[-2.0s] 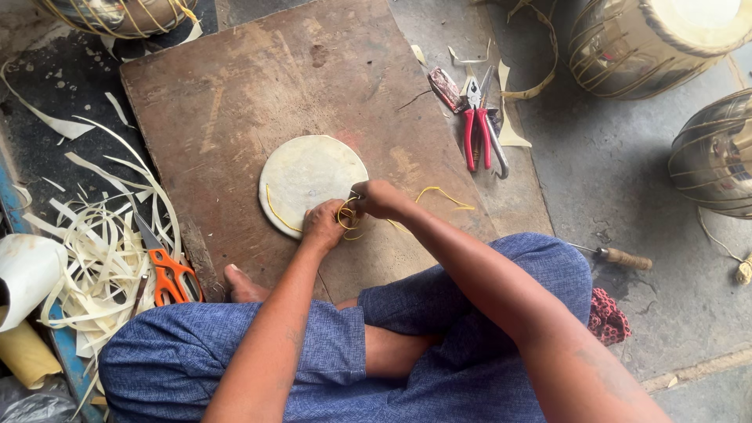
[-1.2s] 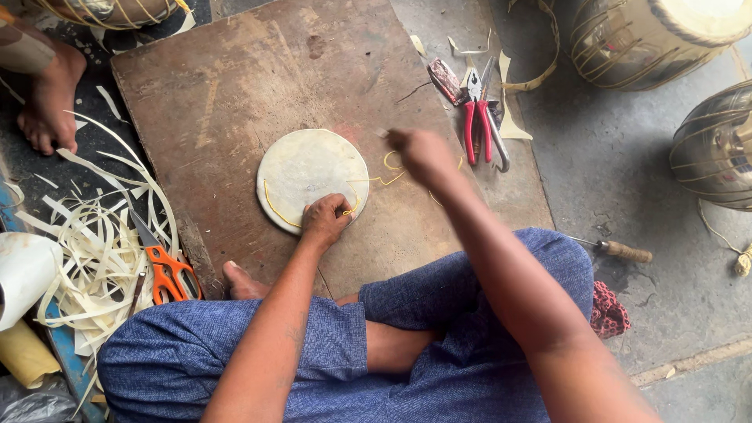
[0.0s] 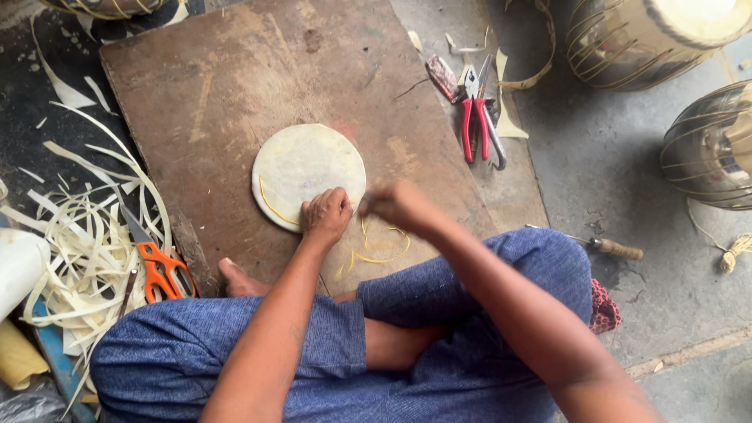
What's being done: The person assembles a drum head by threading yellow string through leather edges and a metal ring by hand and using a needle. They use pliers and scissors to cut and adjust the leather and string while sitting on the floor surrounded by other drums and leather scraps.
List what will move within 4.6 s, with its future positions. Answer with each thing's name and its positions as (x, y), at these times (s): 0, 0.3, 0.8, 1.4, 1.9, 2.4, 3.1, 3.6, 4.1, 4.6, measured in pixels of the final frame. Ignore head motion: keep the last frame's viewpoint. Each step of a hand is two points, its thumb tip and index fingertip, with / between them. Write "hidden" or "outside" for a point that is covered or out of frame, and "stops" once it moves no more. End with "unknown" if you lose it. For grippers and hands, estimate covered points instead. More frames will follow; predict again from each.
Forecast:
yellow string: (371, 247) (374, 224) (366, 187) (400, 264) (435, 154) (389, 168) (415, 186) (448, 212) (417, 234) (409, 247)
long metal needle: hidden (392, 133) (398, 120) (439, 289) hidden hidden hidden (362, 203) (349, 184) (347, 185)
left hand: (348, 205)/(343, 205) (354, 207)/(345, 203) (352, 203)/(342, 202) (359, 202)/(357, 197) (353, 194)/(352, 189) (351, 193)/(349, 191) (350, 194)/(349, 191) (351, 191)/(347, 189) (357, 200)/(354, 197) (362, 218)/(361, 211)
right hand: (367, 207)/(365, 214) (382, 143)/(377, 157) (385, 128)/(383, 141) (437, 318)/(442, 309) (479, 182)/(482, 165) (412, 193)/(410, 182) (490, 181)/(489, 166) (375, 220)/(377, 214) (371, 202)/(375, 195) (364, 197)/(369, 192)

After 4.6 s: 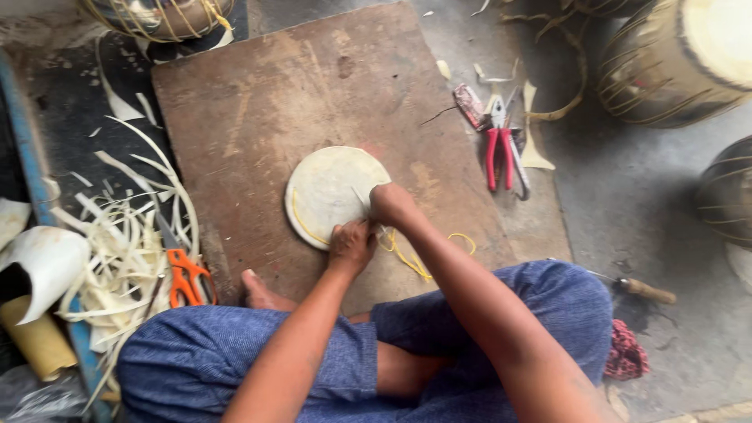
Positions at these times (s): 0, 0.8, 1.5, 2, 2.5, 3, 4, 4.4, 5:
yellow string: (418, 264) (428, 211) (471, 199) (401, 233) (409, 219) (434, 183) (427, 222) stops
long metal needle: (361, 201) hidden hidden (403, 159) (437, 159) (422, 184) (391, 232) (384, 228) (367, 215)
left hand: (373, 233)/(372, 227) (380, 222)/(375, 221) (377, 227)/(374, 224) (380, 232)/(375, 228) (383, 234)/(375, 233) (385, 228)/(378, 222) (381, 226)/(376, 226) (381, 230)/(378, 229) (376, 248)/(380, 238)
right hand: (377, 213)/(382, 209) (614, 179)/(628, 180) (395, 199)/(401, 185) (400, 170)/(389, 182) (429, 166)/(424, 180) (420, 230)/(411, 237) (406, 242)/(409, 243) (393, 254)/(398, 237) (383, 219)/(387, 216)

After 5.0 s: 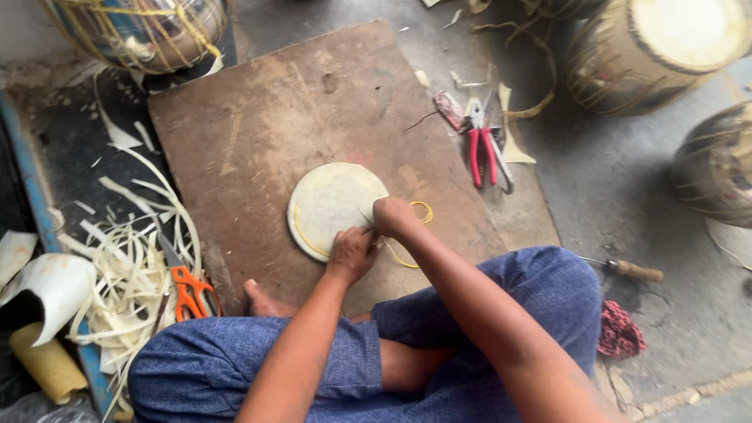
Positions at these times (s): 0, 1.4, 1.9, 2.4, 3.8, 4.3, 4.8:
round leather drum head with metal ring: (337, 211) (337, 215) (339, 216) (338, 219) (357, 205) (272, 275) (272, 275)
yellow string: (417, 217) (436, 209) (407, 239) (384, 246) (447, 174) (446, 171) (444, 168)
left hand: (374, 246)/(377, 235) (371, 240)/(368, 239) (377, 241)/(372, 240) (374, 243)/(374, 240) (400, 230)/(397, 220) (202, 269)/(201, 263) (291, 282)/(286, 277)
right hand: (380, 219)/(384, 216) (560, 172)/(560, 162) (397, 220)/(400, 211) (382, 230)/(369, 218) (444, 159)/(461, 163) unknown

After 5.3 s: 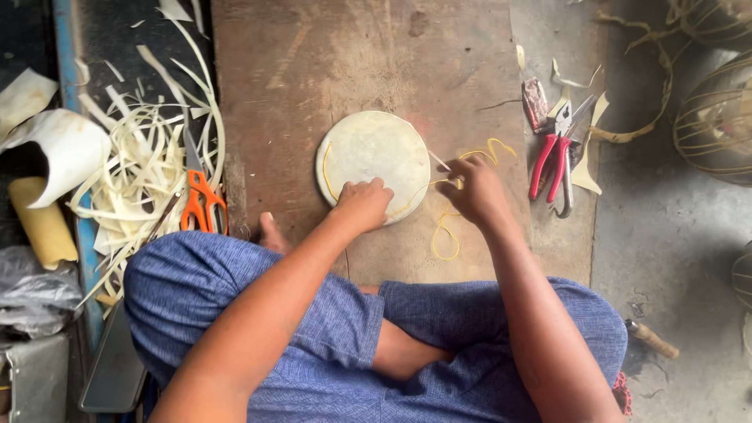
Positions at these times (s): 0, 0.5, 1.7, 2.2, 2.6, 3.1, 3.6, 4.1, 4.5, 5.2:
round leather drum head with metal ring: (372, 167) (372, 188) (372, 188) (397, 169) (355, 147) (401, 195) (401, 202) (406, 193) (407, 193) (403, 186)
yellow string: (456, 194) (447, 207) hidden (463, 238) (475, 151) (445, 240) (405, 240) (391, 251) (405, 240) (396, 240)
long metal needle: (439, 162) (417, 187) hidden (454, 174) (461, 173) (471, 170) (454, 167) (460, 165) (464, 166) (414, 179)
left hand: (386, 211)/(386, 201) (113, 297)/(119, 300) (252, 404)/(241, 397) (437, 216)/(455, 186) (386, 110)/(378, 107) (380, 154)/(392, 148) (401, 177)/(407, 168) (393, 167)/(394, 166) (387, 154)/(387, 140) (391, 150)/(388, 144)
right hand: (441, 187)/(444, 170) (427, 202)/(429, 195) (460, 208)/(467, 202) (461, 198)/(460, 189) (541, 192)/(524, 191) (452, 202)/(459, 175) (447, 192)/(452, 185) (451, 189)/(456, 185) (454, 188)/(457, 183) (420, 206)/(417, 198)

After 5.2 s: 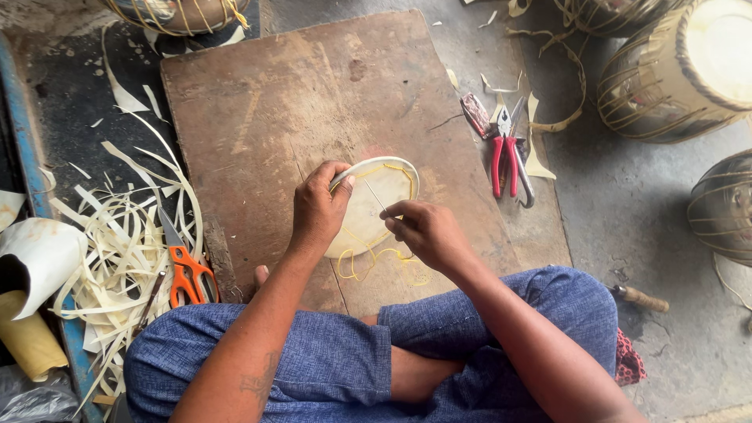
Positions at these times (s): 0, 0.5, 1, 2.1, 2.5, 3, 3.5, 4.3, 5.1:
round leather drum head with metal ring: (369, 207) (370, 211) (376, 212) (372, 211) (381, 222) (384, 232) (372, 236) (363, 228) (374, 233)
yellow string: (374, 258) (376, 260) (384, 271) (392, 302) (402, 268) (400, 266) (347, 271) (370, 239) (409, 194)
long metal needle: (377, 199) (374, 197) (384, 201) (377, 184) (407, 195) (421, 177) (398, 202) hidden (540, 120)
left hand: (350, 176)/(346, 171) (356, 183)/(352, 176) (366, 190)/(361, 183) (381, 211)/(381, 199) (392, 220)/(395, 217) (400, 229)/(402, 229) (365, 220)/(379, 224) (359, 222)/(370, 216) (370, 228)/(376, 217)
right hand: (389, 222)/(384, 216) (387, 221)/(383, 215) (393, 218)/(391, 217) (398, 223)/(404, 217) (410, 195)/(411, 200) (422, 188)/(418, 194) (395, 224)/(393, 223) (527, 148)/(528, 143) (503, 146)/(515, 149)

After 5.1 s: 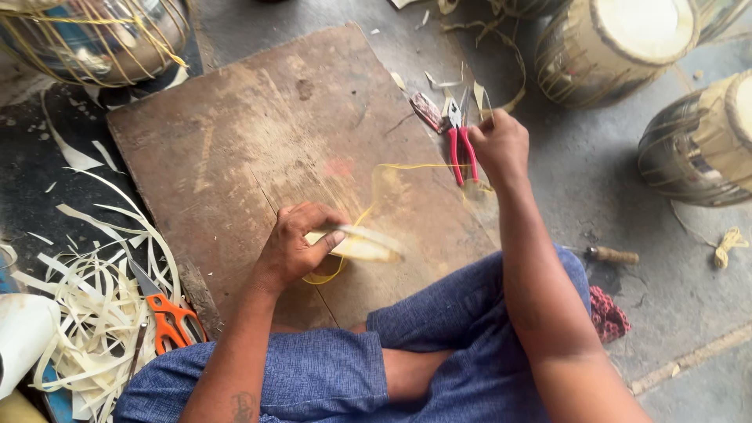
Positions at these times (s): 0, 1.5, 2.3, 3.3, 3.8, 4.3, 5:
round leather drum head with metal ring: (345, 241) (348, 243) (325, 269) (328, 281) (322, 254) (315, 256) (316, 256)
yellow string: (376, 194) hidden (360, 229) (360, 227) (392, 277) (396, 283) (395, 268)
long metal needle: (488, 102) hidden (352, 304) hidden hidden hidden hidden
left hand: (339, 238)/(343, 226) (355, 249)/(361, 235) (297, 313)/(312, 302) (329, 261)/(332, 256) (320, 238)/(316, 219) (330, 231)/(329, 223) (328, 224)/(328, 226)
right hand: (457, 133)/(470, 133) (361, 219)/(359, 212) (384, 299)/(364, 300) (392, 262)/(365, 266) (376, 236)/(361, 227) (378, 238)/(363, 230) (379, 229)/(361, 229)

